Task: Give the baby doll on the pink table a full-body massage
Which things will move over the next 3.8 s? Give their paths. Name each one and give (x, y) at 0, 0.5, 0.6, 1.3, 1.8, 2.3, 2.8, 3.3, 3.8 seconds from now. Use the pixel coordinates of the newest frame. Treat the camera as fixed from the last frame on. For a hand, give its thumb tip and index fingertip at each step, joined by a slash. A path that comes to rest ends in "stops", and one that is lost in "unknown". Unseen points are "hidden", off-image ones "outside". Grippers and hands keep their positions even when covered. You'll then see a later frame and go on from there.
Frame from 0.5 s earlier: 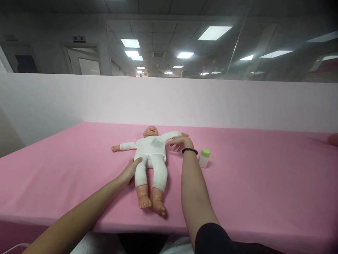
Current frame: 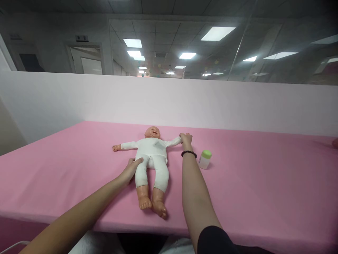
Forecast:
baby doll in white outfit: (152, 155) (152, 153) (152, 155) (151, 159) stops
left hand: (143, 156)/(139, 160) (141, 160)/(135, 151) (144, 153)/(138, 144) (152, 123)/(148, 121) (153, 128)/(154, 127) stops
right hand: (180, 135)/(184, 133) (181, 143)/(185, 143) (182, 142)/(185, 141) (165, 127)/(161, 128) (158, 129)/(157, 127) stops

